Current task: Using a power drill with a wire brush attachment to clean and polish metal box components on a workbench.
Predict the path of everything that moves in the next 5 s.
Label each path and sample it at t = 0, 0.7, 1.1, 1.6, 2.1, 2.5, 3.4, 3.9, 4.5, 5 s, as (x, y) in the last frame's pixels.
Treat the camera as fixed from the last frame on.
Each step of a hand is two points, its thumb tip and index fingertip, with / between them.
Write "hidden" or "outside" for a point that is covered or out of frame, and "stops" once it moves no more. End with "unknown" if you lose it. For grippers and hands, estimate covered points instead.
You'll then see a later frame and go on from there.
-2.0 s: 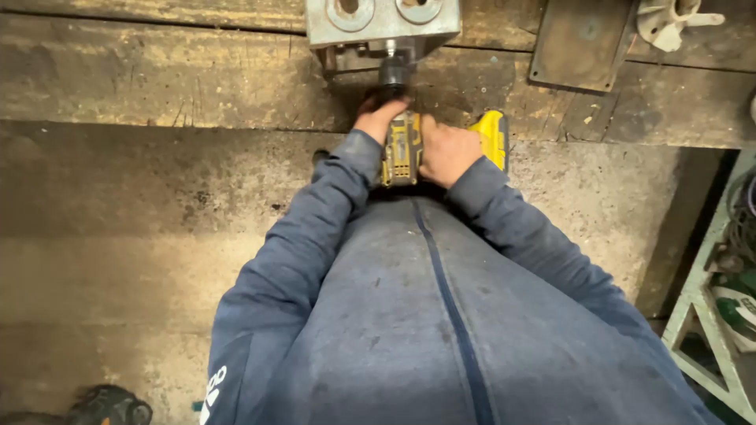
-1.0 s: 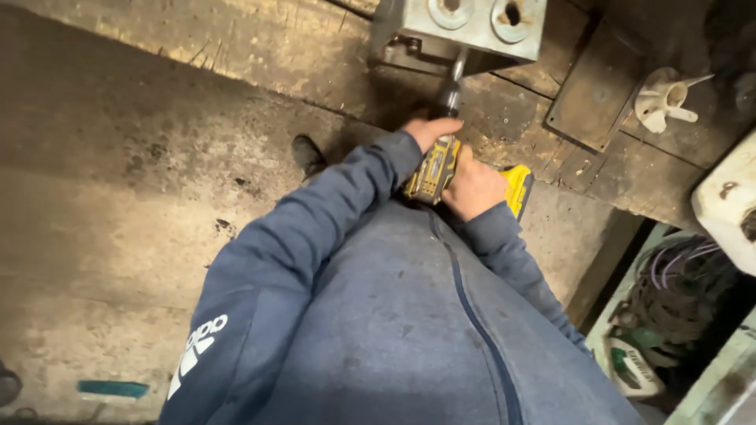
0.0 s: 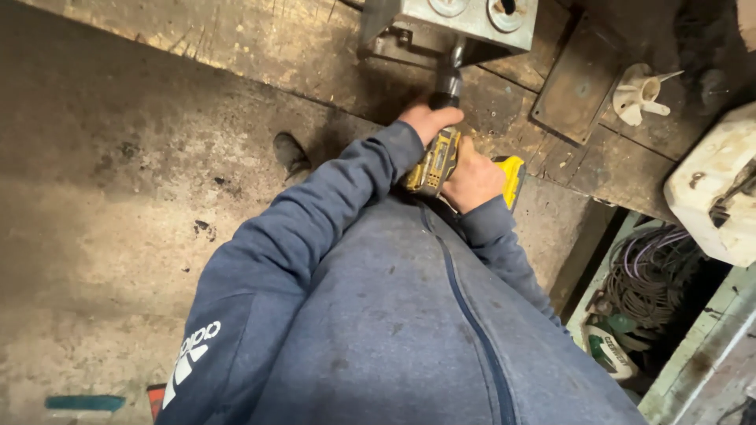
yellow cordless drill: (438, 158) (442, 164) (440, 163) (436, 165) (430, 163) (425, 161) (477, 210) (480, 187) (438, 149) (437, 146)
grey metal box: (454, 24) (454, 24) (454, 24) (454, 24) (454, 24) (454, 24) (552, 13) (652, 2) stops
left hand: (459, 112)/(452, 124) (460, 119)/(452, 125) (457, 118)/(448, 123) (450, 121)/(440, 127) (441, 120)/(428, 126) (426, 113)/(417, 127) unknown
right hand: (435, 164)/(460, 143) (434, 167)/(458, 150) (436, 172)/(457, 148) (437, 174)/(455, 145) (443, 179)/(454, 150) (441, 176)/(452, 154) (475, 217)/(481, 194) (477, 191)/(486, 167) (456, 159)/(466, 137) (459, 151)/(467, 134)

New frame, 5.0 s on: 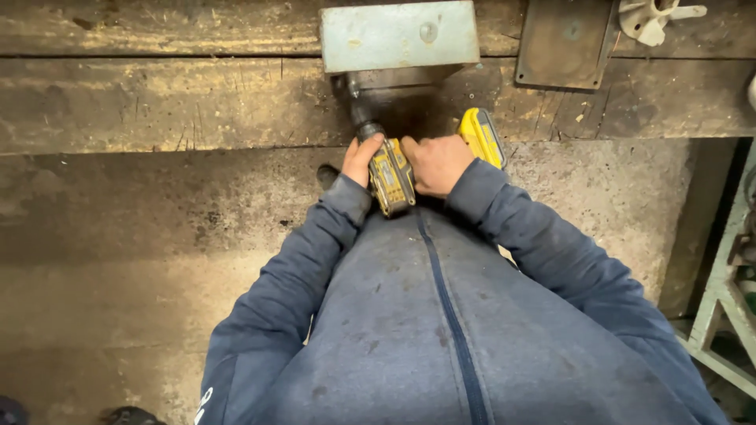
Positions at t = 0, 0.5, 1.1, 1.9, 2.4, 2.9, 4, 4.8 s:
yellow cordless drill: (395, 171) (401, 162) (403, 168) (403, 154) (410, 169) (411, 171) (411, 169) (417, 163)
left hand: (377, 134)/(381, 137) (389, 121)/(400, 139) (399, 127)/(402, 136) (396, 116)/(404, 135) (406, 128)/(408, 135) (410, 128)/(413, 136) (407, 126)/(410, 133) (415, 117)/(419, 131)
right hand: (415, 170)/(416, 152) (421, 166)/(425, 148) (419, 180)/(428, 160) (422, 164)/(427, 143) (428, 182)/(432, 156) (430, 183)/(434, 157) (425, 179)/(429, 150) (422, 173)/(431, 140)

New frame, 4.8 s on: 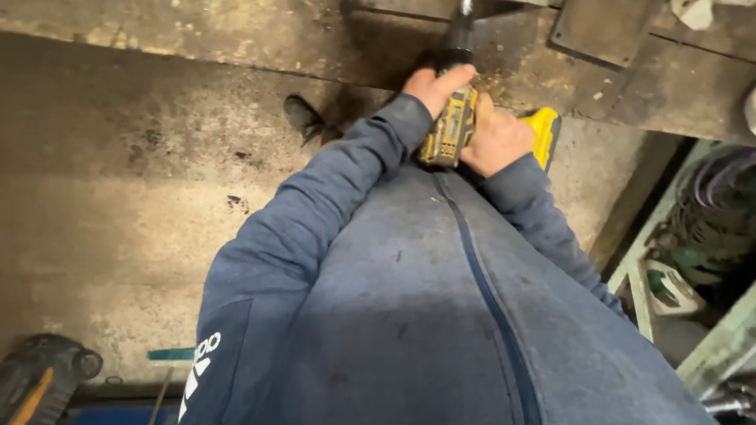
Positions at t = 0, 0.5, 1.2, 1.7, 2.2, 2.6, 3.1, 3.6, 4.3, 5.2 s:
yellow cordless drill: (455, 123) (454, 121) (456, 119) (455, 123) (452, 115) (454, 113) (448, 113) (443, 108) (450, 110) (463, 109)
left hand: (470, 68)/(461, 85) (470, 67)/(466, 80) (471, 64)/(467, 70) (467, 65)/(463, 69) (467, 59)/(461, 63) (466, 55)/(456, 74) (453, 57)/(453, 76) (440, 51)/(442, 61) (450, 54)/(448, 75) (474, 56)/(467, 59)
right hand: (458, 136)/(479, 100) (454, 130)/(477, 104) (448, 122)/(476, 99) (452, 125)/(478, 98) (455, 123)/(478, 97) (458, 117)/(480, 96) (462, 119)/(477, 94) (466, 119)/(477, 97) (464, 124)/(482, 99) (476, 116)/(495, 93)

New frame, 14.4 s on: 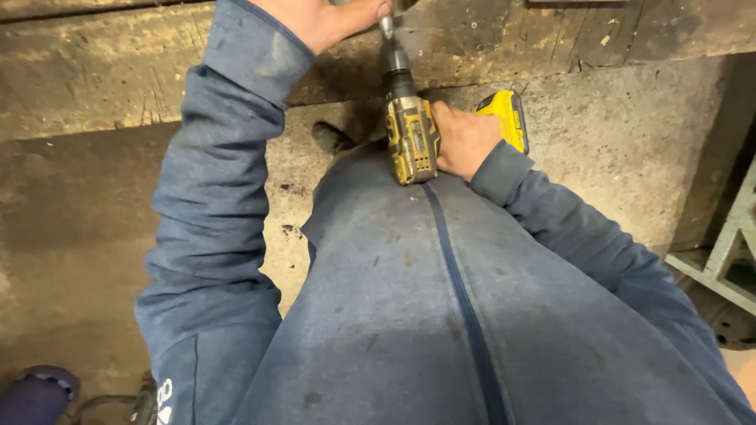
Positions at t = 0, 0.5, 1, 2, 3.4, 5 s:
yellow cordless drill: (413, 133) (417, 135) (416, 136) (414, 127) (433, 119) (467, 94)
grey metal box: hidden hidden hidden (360, 24) (375, 37) (368, 53)
right hand: (425, 145)/(439, 121) (429, 145)/(441, 123) (427, 141)/(439, 117) (421, 134)/(435, 107) (428, 141)/(431, 109) (453, 139)/(444, 95)

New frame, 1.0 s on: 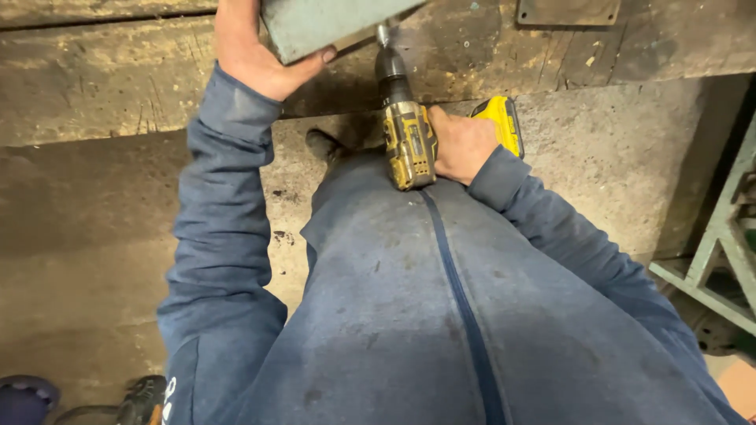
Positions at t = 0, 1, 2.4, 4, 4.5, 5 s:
yellow cordless drill: (411, 139) (409, 131) (429, 122) (461, 99) (469, 89) (448, 105)
grey metal box: hidden (359, 28) (374, 41) (367, 57) hidden hidden
right hand: (422, 145)/(434, 122) (416, 138)/(430, 112) (424, 144)/(427, 113) (447, 143)/(439, 99) (451, 136)/(441, 106) (429, 145)/(424, 107)

